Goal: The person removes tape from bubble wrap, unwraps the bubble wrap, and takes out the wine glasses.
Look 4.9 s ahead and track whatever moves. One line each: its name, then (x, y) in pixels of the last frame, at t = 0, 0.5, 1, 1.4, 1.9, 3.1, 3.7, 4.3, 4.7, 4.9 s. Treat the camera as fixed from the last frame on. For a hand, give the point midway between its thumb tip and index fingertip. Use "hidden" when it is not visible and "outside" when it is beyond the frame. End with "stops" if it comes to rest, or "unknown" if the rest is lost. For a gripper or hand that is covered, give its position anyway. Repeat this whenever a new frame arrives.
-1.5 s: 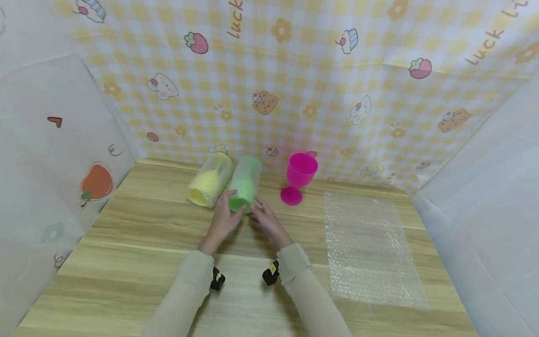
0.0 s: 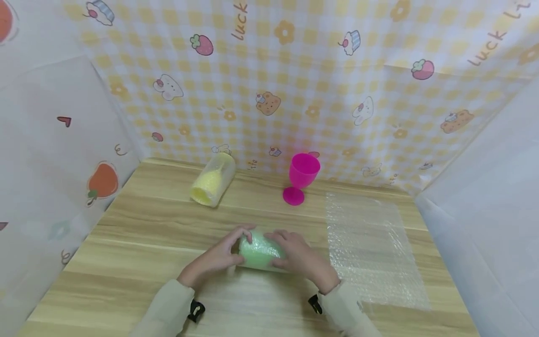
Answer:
green plastic wine glass: (268, 253) (274, 270) (266, 277) (267, 268) stops
clear bubble wrap sheet: (271, 253) (276, 274) (264, 284) (266, 275) stops
left hand: (244, 254) (253, 238) (258, 240) (258, 236) (263, 237) stops
right hand: (264, 249) (273, 259) (275, 274) (280, 261) (279, 255) stops

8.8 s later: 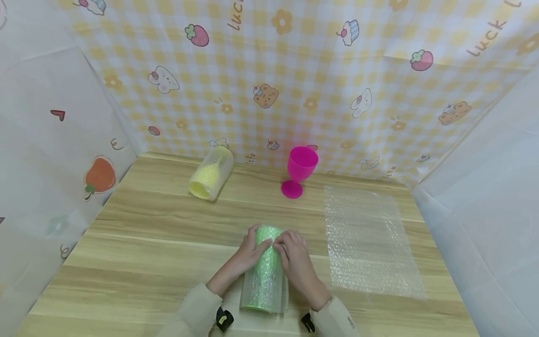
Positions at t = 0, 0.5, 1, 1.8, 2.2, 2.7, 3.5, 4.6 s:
right hand: (271, 247) (274, 247) (279, 247) (289, 247) (294, 246) (293, 248) (279, 267) (288, 260)

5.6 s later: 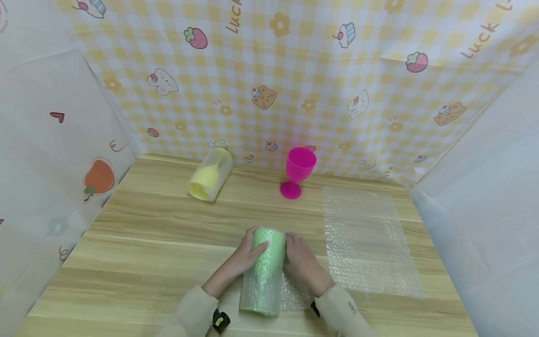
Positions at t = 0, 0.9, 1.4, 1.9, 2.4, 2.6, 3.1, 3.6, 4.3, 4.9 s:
green plastic wine glass: (264, 266) (264, 266) (263, 267) (261, 265) (251, 263) (245, 262) (237, 260) (228, 262) (215, 263) (213, 265)
clear bubble wrap sheet: (269, 271) (269, 271) (269, 272) (274, 271) (271, 270) (268, 270) (260, 270) (254, 270) (248, 269) (244, 267)
left hand: (259, 234) (258, 236) (260, 235) (292, 266) (272, 265) (263, 262) (249, 252) (234, 248) (213, 242) (207, 241)
right hand: (282, 250) (278, 252) (279, 262) (278, 260) (276, 263) (276, 263) (276, 263) (277, 257) (273, 249) (275, 243)

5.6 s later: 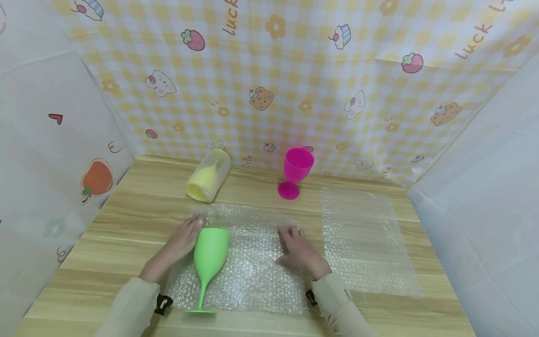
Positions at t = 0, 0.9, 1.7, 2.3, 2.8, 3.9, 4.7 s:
green plastic wine glass: (209, 264) (209, 264) (209, 264) (230, 265) (231, 265) (250, 197) (261, 180)
left hand: (197, 219) (200, 225) (199, 230) (219, 287) (225, 300) (249, 203) (256, 211)
right hand: (274, 244) (277, 244) (278, 244) (277, 253) (276, 258) (276, 262) (276, 262)

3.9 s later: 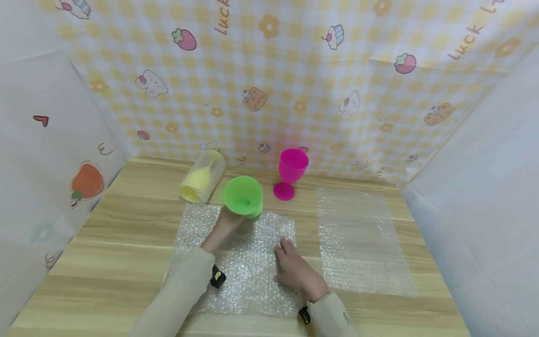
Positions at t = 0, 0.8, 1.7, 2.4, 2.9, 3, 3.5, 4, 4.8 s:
green plastic wine glass: (244, 198) (255, 181) (261, 170) stops
clear bubble wrap sheet: (235, 260) (235, 260) (235, 260) (235, 260) (235, 260) (235, 260) (235, 260) (236, 261) (283, 265)
left hand: (244, 205) (251, 213) (257, 207) (245, 214) (198, 252) (184, 261) (158, 301) (163, 309) (207, 254)

